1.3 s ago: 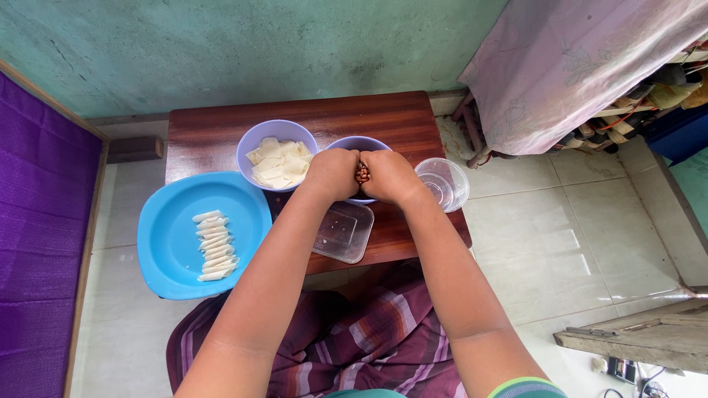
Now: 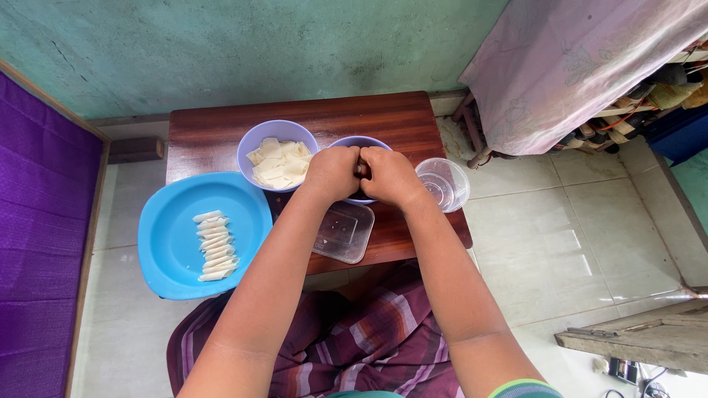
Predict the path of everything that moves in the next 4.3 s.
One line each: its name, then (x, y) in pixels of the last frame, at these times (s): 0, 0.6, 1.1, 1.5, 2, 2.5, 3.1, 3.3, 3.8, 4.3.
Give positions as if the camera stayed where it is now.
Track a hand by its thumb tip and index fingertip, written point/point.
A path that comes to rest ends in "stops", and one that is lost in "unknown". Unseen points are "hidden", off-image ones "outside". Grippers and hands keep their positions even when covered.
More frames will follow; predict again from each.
left hand: (356, 179)/(352, 169) (352, 178)/(352, 170) (349, 176)/(352, 166) (292, 197)/(295, 174) (263, 185)/(267, 180) (268, 180)/(268, 183) (261, 177)/(267, 170) (262, 179)/(267, 171) (282, 181)/(280, 176) (278, 185)/(282, 172)
right hand: (367, 183)/(368, 173) (371, 174)/(364, 169) (373, 175)/(367, 171) (333, 186)/(328, 181) (294, 177)/(291, 169) (289, 180)/(292, 178) (285, 176)/(284, 172) (291, 176)/(287, 168) (303, 177)/(305, 165) (303, 178)/(297, 169)

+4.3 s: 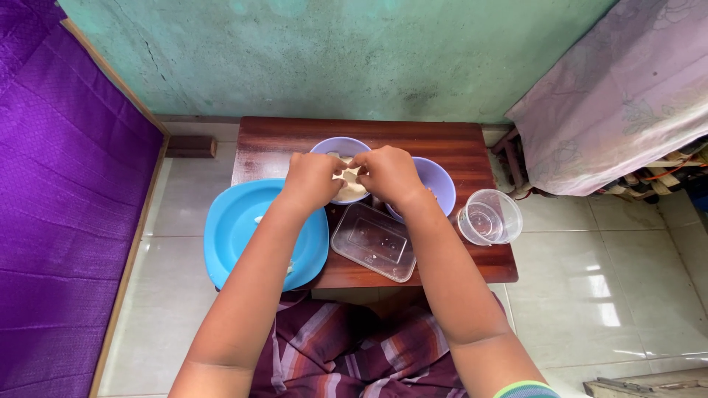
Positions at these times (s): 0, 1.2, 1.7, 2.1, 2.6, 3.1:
small white dough wrapper: (350, 175) (351, 175) (378, 235) (397, 254) (393, 260) (388, 255)
left hand: (338, 183)/(343, 171) (333, 185)/(341, 165) (368, 241)/(378, 222) (396, 259)/(401, 241) (378, 257)/(397, 251) (383, 252)/(388, 243)
right hand: (363, 179)/(358, 171) (355, 189)/(353, 159) (386, 237)/(394, 209) (399, 253)/(408, 230) (405, 261)/(399, 248) (393, 254)/(396, 247)

